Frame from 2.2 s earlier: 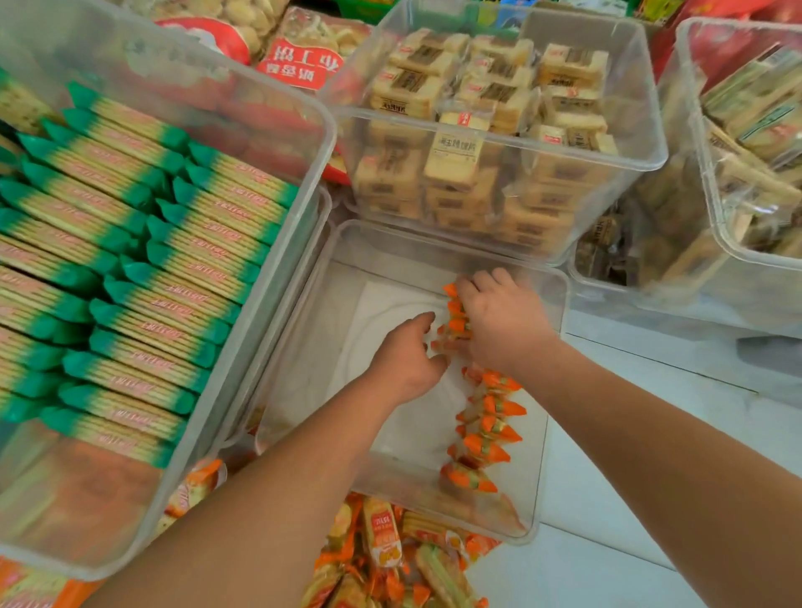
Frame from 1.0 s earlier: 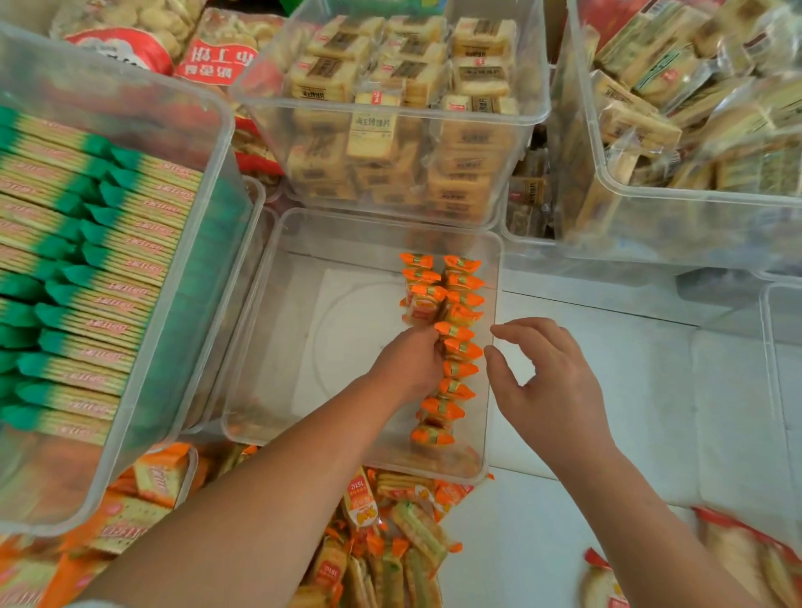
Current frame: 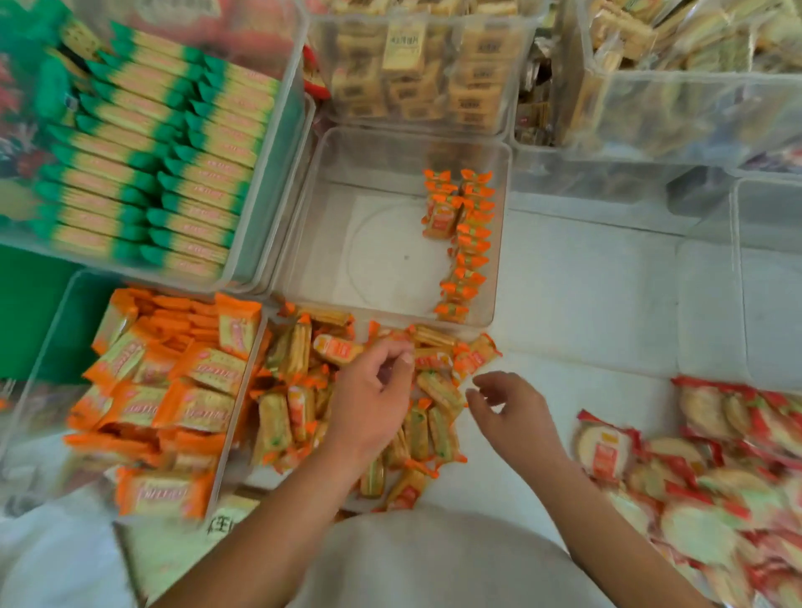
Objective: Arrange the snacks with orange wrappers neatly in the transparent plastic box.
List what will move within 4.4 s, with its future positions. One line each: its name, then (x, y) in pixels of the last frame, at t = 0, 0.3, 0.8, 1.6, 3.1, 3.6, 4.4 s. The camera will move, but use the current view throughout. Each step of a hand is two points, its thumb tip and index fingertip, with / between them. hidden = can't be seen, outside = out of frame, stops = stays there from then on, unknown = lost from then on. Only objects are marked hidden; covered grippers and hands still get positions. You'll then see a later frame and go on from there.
orange-wrapped snack packet: (441, 391) (438, 391) (473, 413) (432, 424) (524, 501) (512, 490) (432, 361)
orange-wrapped snack packet: hidden (340, 442) (342, 442) (363, 485) (518, 527) (509, 521) (425, 374)
orange-wrapped snack packet: (407, 489) (407, 489) (407, 489) (407, 489) (409, 490) (469, 522) (430, 371)
left hand: (405, 369)/(417, 363) (380, 490)/(387, 484) (346, 450)/(331, 418) (367, 498)/(370, 461) (400, 529)/(394, 504) (477, 551)/(458, 492) (429, 397)/(437, 346)
right hand: (470, 397)/(472, 384) (428, 428)/(439, 399) (477, 429)/(485, 415) (429, 455)/(422, 432) (524, 522)/(531, 491) (504, 522)/(510, 464) (439, 368)/(430, 322)

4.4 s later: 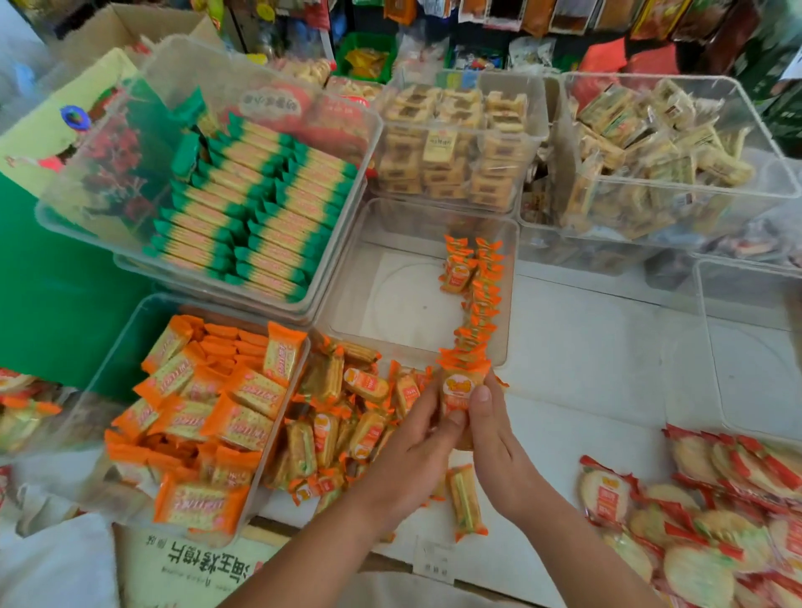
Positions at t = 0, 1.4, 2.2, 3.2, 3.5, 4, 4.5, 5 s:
orange-wrapped snack packet: (462, 382) (453, 288) (456, 280) stops
orange-wrapped snack packet: (462, 386) (453, 289) hidden hidden hidden hidden hidden hidden
orange-wrapped snack packet: (460, 391) (452, 303) (455, 309) stops
orange-wrapped snack packet: (465, 500) (465, 500) (465, 500) (493, 493) (494, 475) (492, 487) (538, 545) (557, 534)
orange-wrapped snack packet: hidden hidden (384, 513) (384, 513) (384, 514) (446, 502) (530, 546) (549, 541)
left hand: (467, 403)/(472, 365) (453, 308)/(446, 290) (436, 321)/(432, 306) (393, 476)/(382, 463) (398, 487)/(383, 459) (451, 531)/(449, 488) (504, 543)/(501, 521) (441, 490)/(411, 474)
right hand: (476, 379)/(462, 350) (452, 298)/(458, 263) (503, 341)/(506, 331) (507, 496)/(487, 479) (496, 507)/(485, 468) (492, 499)/(501, 462) (529, 550)/(541, 516) (549, 536)/(564, 502)

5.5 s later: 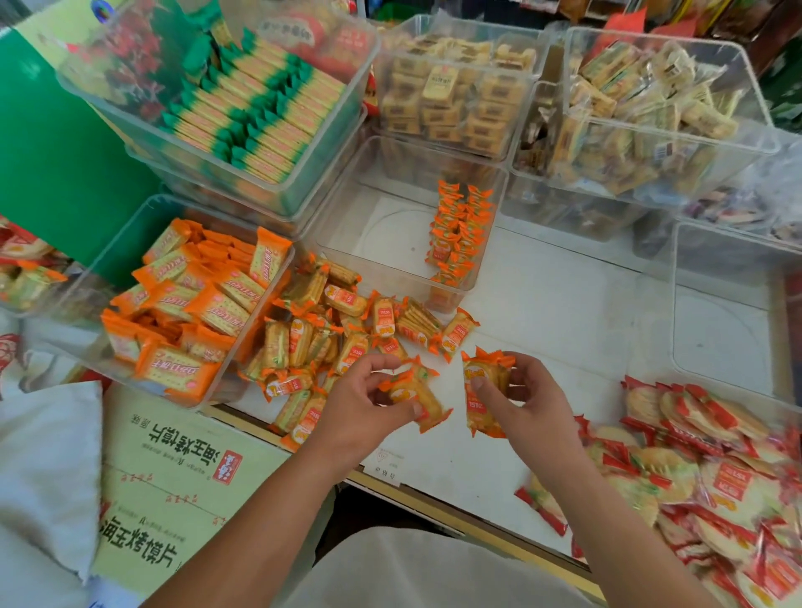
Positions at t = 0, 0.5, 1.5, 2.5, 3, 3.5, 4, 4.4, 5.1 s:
orange-wrapped snack packet: (486, 392) (471, 373) (430, 231) (436, 246) stops
orange-wrapped snack packet: (479, 396) (463, 377) (425, 231) (431, 250) (429, 247) hidden hidden hidden hidden
orange-wrapped snack packet: (417, 395) (434, 372) (418, 232) (427, 263) stops
orange-wrapped snack packet: hidden hidden (413, 380) (413, 380) (413, 380) (413, 377) (407, 399) (406, 362) (375, 368)
orange-wrapped snack packet: (312, 420) (312, 420) (312, 420) (312, 420) (312, 420) (318, 416) (325, 411) (349, 386) (359, 380)
left hand: (421, 406)/(406, 365) (431, 377)/(430, 351) (415, 250)/(413, 203) (429, 279)/(428, 261) (406, 253)/(403, 233) (321, 404)/(324, 399) (336, 417)/(317, 403) (353, 397)/(356, 361) (344, 379)/(336, 339)
right hand: (478, 376)/(498, 357) (464, 356)/(473, 336) (420, 242)/(426, 205) (451, 240)/(457, 219) (452, 272)/(456, 261) (393, 373)/(420, 368) (410, 407)/(413, 393) (402, 366)/(397, 350) (379, 362)/(371, 342)

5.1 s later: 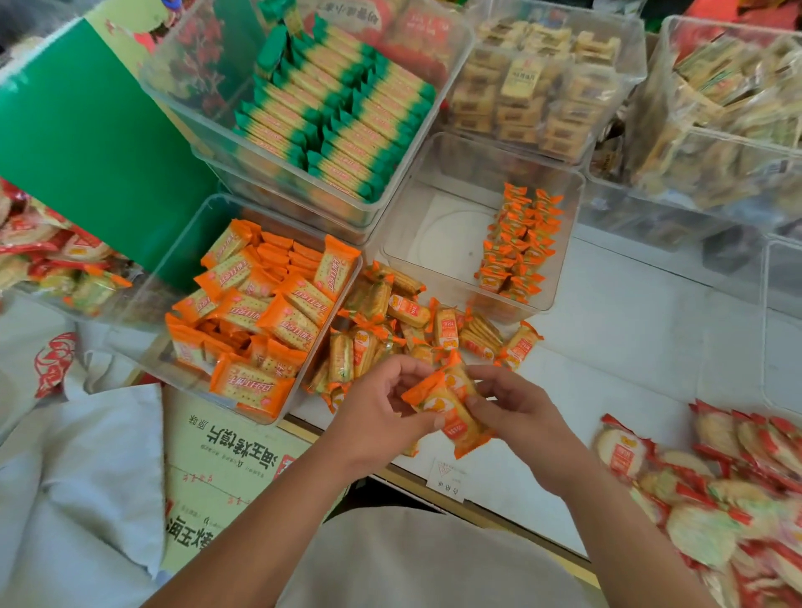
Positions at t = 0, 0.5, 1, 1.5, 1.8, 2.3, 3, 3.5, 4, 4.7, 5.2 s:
orange-wrapped snack packet: (464, 399) (494, 413) (529, 427) (572, 431) (567, 413) (552, 283) (491, 175) (483, 190) (488, 189) (490, 182) (490, 182)
orange-wrapped snack packet: (449, 411) (489, 416) (525, 430) (569, 436) (566, 416) (552, 285) (490, 180) (483, 195) (488, 197) (490, 189) (490, 189)
orange-wrapped snack packet: (412, 424) (412, 424) (433, 431) (524, 433) (562, 418) (549, 289) (488, 190) (482, 208) stops
left hand: (445, 417)/(433, 374) (400, 423)/(399, 409) (436, 451)/(418, 430) (517, 442)/(522, 412) (559, 429)/(562, 413) (557, 302)/(563, 267) (472, 208)/(454, 183) (480, 223)/(474, 212) (474, 222)/(479, 207) (489, 216)/(483, 206) (483, 220)/(485, 211)
right hand: (472, 394)/(462, 373) (491, 410)/(492, 398) (529, 429)/(528, 385) (573, 437)/(584, 380) (603, 408)/(598, 361) (568, 284)/(560, 253) (481, 202)/(490, 168) (482, 206)/(488, 174) (537, 202)/(540, 191) (544, 214)/(546, 205) (526, 216)/(528, 205)

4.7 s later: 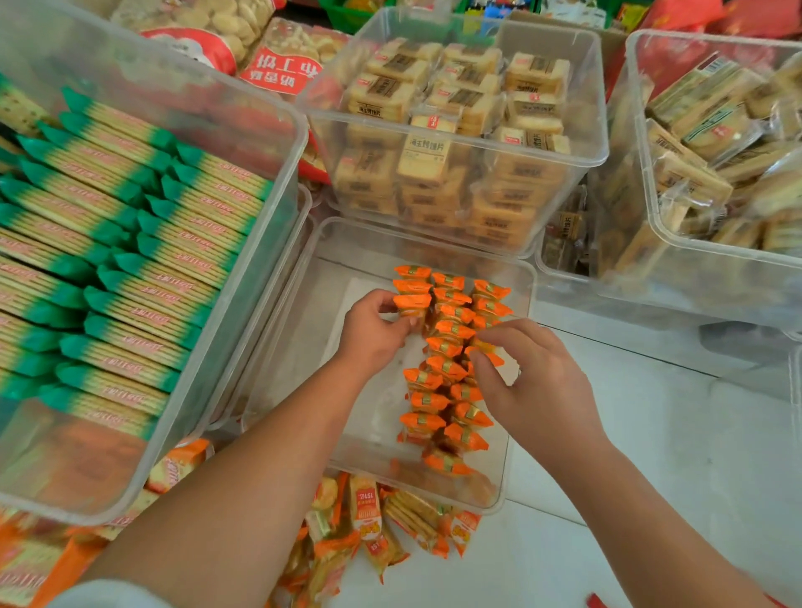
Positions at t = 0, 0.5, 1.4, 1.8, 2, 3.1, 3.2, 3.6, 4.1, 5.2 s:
orange-wrapped snack packet: hidden hidden (411, 513) (411, 513) (390, 519) (411, 443) (408, 433) (410, 433) (411, 439) (414, 448)
orange-wrapped snack packet: hidden hidden hidden hidden hidden (282, 526) (297, 485) (324, 426) (344, 414) (366, 383)
left hand: (416, 321)/(406, 308) (408, 326)/(411, 310) (427, 367)/(422, 389) (316, 509)/(328, 511) (279, 601)/(291, 589) (265, 554)/(264, 536) (274, 519)/(267, 506) (305, 443)/(299, 430) (328, 426)/(323, 415) (348, 393)/(345, 382)
right hand: (478, 356)/(480, 339) (453, 357)/(457, 333) (495, 429)/(494, 408) (408, 576)/(409, 551) (354, 557)/(368, 528) (418, 455)/(409, 410) (411, 452)/(404, 406) (396, 448)/(393, 424) (398, 437)/(386, 417) (394, 443)/(405, 374)

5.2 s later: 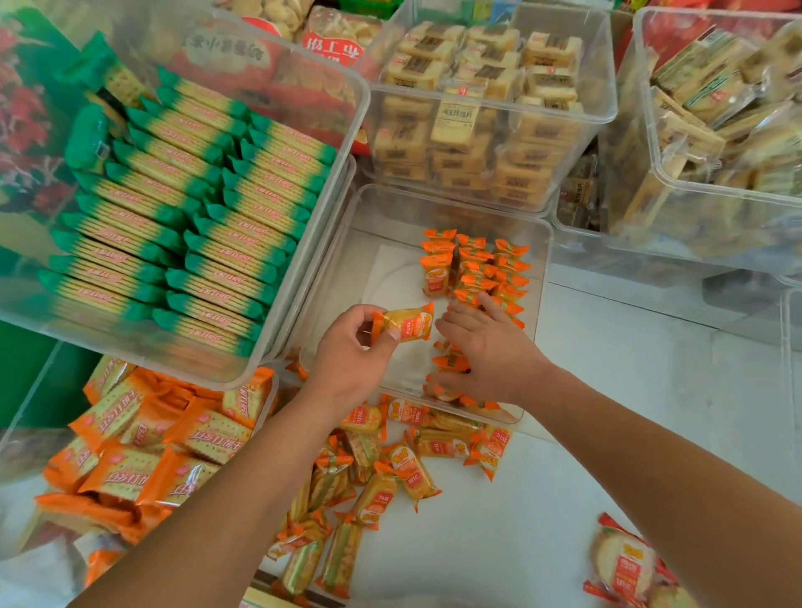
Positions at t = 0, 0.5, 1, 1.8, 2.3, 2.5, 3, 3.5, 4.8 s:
orange-wrapped snack packet: (403, 325) (434, 291) (434, 290) stops
orange-wrapped snack packet: (489, 449) (489, 449) (489, 449) (489, 449) (489, 449) (489, 449) (498, 465) (500, 496) outside
orange-wrapped snack packet: (441, 444) (441, 444) (441, 444) (441, 444) (441, 444) (441, 444) (443, 492) (459, 535) outside
left hand: (393, 326)/(390, 318) (394, 311)/(380, 292) (418, 314)/(405, 298) (429, 301)/(418, 272) (396, 449)/(398, 430) (382, 528)/(386, 504) (392, 534)/(397, 504) (449, 542)/(444, 502) outside
right hand: (430, 373)/(436, 319) (434, 290)/(441, 265) (432, 300)/(433, 264) (500, 306)/(500, 288) (485, 454)/(490, 462) (448, 489)/(459, 457) (447, 510)/(459, 473) (488, 508)/(507, 508) outside

